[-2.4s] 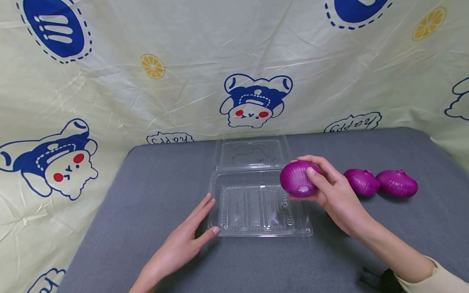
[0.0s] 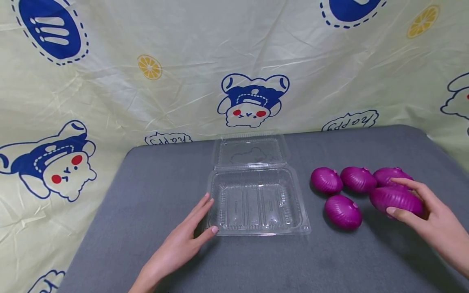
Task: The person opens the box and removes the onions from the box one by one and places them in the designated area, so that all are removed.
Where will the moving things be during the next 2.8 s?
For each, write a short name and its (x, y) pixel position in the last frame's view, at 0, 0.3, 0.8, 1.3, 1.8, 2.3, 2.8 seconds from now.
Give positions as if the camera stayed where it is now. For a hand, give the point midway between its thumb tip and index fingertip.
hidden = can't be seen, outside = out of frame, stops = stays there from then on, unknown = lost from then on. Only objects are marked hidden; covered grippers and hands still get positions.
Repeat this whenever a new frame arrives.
purple onion: (396, 201) (387, 209) (389, 219) (389, 221) (380, 209) stops
right hand: (392, 192) (384, 202) (383, 212) (386, 214) (383, 205) stops

